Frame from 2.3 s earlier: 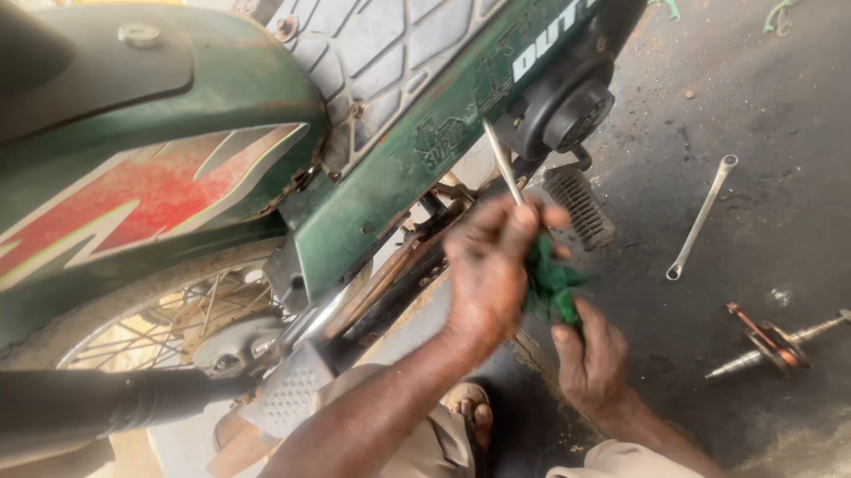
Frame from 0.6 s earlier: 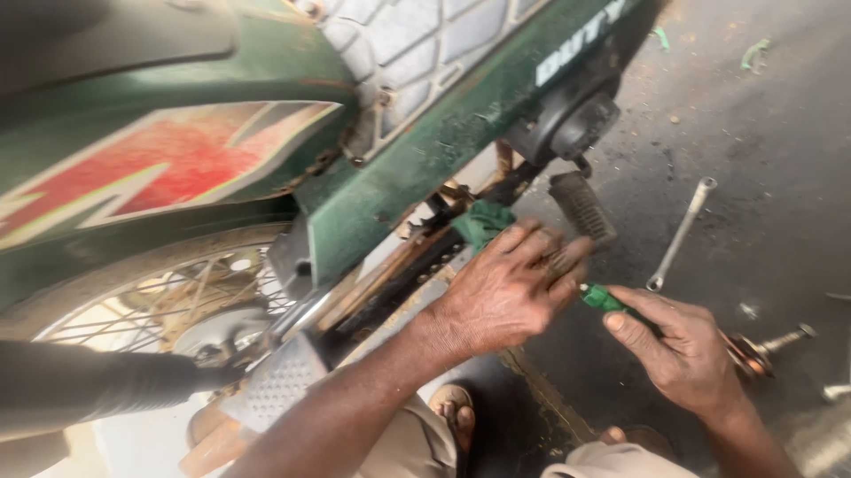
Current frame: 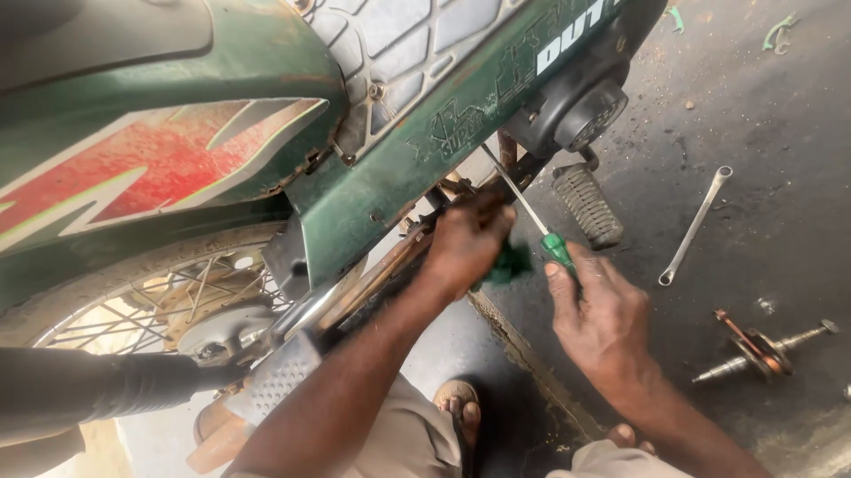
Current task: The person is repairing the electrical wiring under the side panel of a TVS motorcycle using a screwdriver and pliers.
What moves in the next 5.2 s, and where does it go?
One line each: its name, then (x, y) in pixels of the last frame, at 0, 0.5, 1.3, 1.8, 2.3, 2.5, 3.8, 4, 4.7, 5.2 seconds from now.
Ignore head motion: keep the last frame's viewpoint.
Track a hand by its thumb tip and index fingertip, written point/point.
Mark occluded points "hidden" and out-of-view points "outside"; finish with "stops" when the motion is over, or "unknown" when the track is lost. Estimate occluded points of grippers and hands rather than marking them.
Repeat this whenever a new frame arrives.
green-handled screwdriver: (543, 230) (521, 220) (517, 219) (516, 220) (522, 222) (523, 222) stops
green rag: (508, 262) (497, 230) (500, 224) (496, 232) (499, 234) stops
left hand: (510, 222)/(500, 201) (497, 186)/(495, 176) (494, 181)/(484, 170) (492, 183)/(487, 171) (502, 182)/(502, 179) (503, 181)/(505, 180) (509, 181)/(516, 173) (509, 182)/(516, 176) stops
right hand: (552, 268)/(562, 245) (528, 255)/(540, 231) (533, 251)/(526, 236) (522, 259)/(536, 226) (549, 265)/(544, 255) (540, 270)/(552, 247) (539, 271)/(556, 245) (541, 274)/(559, 247) (562, 258)/(547, 258) (569, 252)/(534, 266)

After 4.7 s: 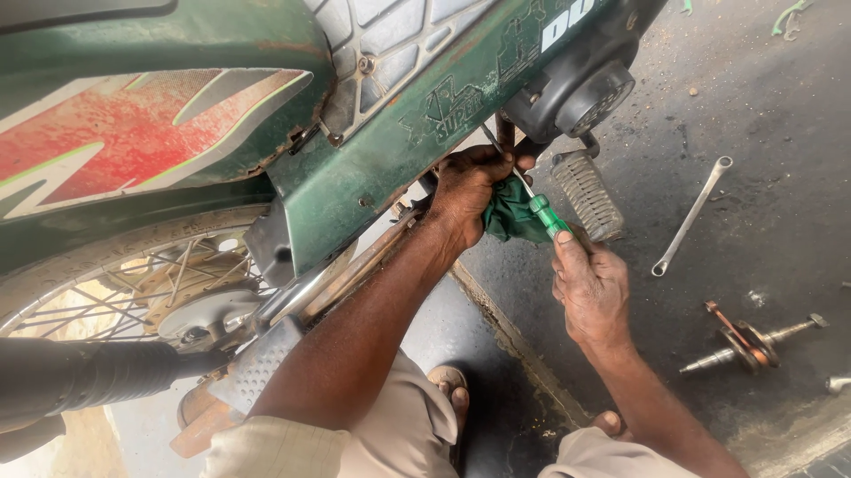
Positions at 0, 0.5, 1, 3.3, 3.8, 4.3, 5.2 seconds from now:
green-handled screwdriver: (535, 199) (532, 202) (532, 199) hidden outside outside hidden
left hand: (511, 158)/(518, 153) (513, 158)/(517, 157) (510, 154)/(516, 154) outside unknown
right hand: (565, 239)/(549, 239) (573, 233)/(536, 247) (547, 249)/(556, 222) unknown

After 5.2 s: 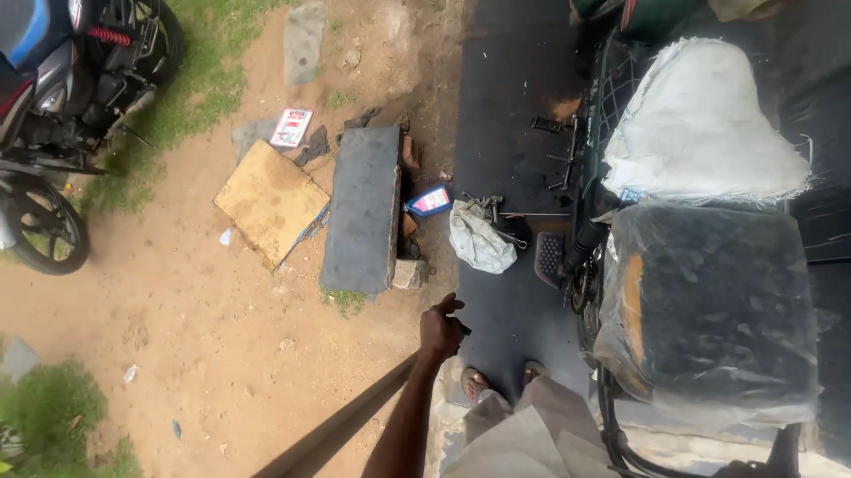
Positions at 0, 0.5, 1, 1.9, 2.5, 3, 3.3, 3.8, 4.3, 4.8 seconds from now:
green-handled screwdriver: (739, 323) (758, 264) outside outside outside outside outside outside outside outside
left hand: (450, 318)/(460, 302) (421, 218)/(420, 225) (482, 6)/outside outside outside outside outside outside outside outside
right hand: outside/(731, 474) (732, 276)/(732, 264) outside outside outside outside outside outside outside outside

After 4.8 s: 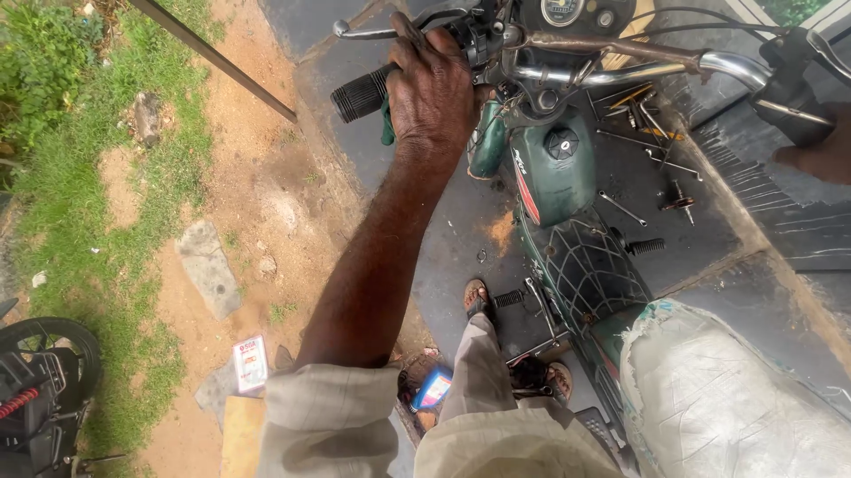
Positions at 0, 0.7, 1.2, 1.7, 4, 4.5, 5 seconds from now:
green-handled screwdriver: (803, 116) (795, 133) (803, 123) (796, 126) hidden hidden hidden
green rag: (387, 126) (388, 125) (382, 118) (382, 119) (378, 107) (397, 103) (384, 42)
left hand: (486, 91)/(421, 40) (445, 87)/(425, 45) (467, 82)/(424, 37) (473, 89)/(419, 41) (423, 64)/(410, 33) (436, 36)/(437, 31) (466, 4)/(462, 9)
right hand: (774, 159)/(799, 147) (788, 161)/(797, 166) (773, 160)/(794, 150) (787, 150)/(799, 143) unknown

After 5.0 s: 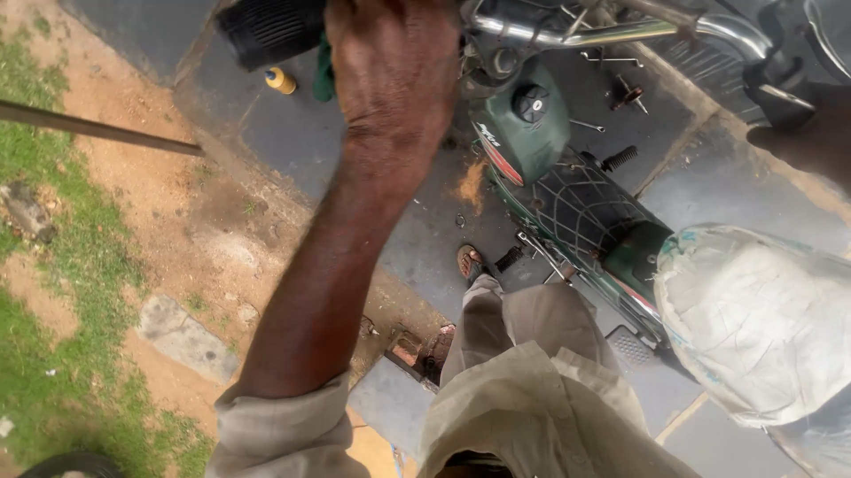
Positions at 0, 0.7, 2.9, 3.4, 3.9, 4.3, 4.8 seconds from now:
green-handled screwdriver: hidden (800, 83) hidden hidden (609, 382) (524, 301) (524, 301)
green rag: (323, 73) (309, 51) (459, 169) hidden hidden hidden hidden
left hand: outside (500, 20)/outside (529, 160)/(549, 145) (572, 227)/(586, 223) (580, 241)/(588, 226) (593, 252)/(597, 242) (599, 260)/(605, 254)

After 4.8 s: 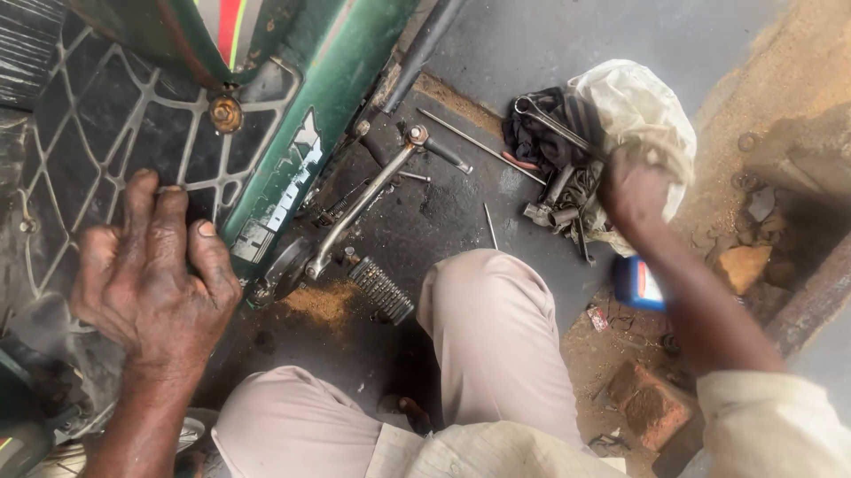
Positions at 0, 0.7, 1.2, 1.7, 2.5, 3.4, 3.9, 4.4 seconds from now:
short open-ended steel spanner: hidden hidden hidden (340, 288) (170, 396) (151, 278) hidden hidden
left hand: (195, 215)/(177, 197) (186, 239)/(156, 211) (203, 236)/(172, 198) (364, 352)/(363, 350) (157, 384)/(128, 331) (185, 364)/(151, 328) outside outside
right hand: (617, 172)/(619, 171) (536, 188)/(505, 160) (560, 149)/(544, 142) (346, 286)/(329, 270) (170, 397)/(168, 408) (68, 262)/(65, 244) unknown

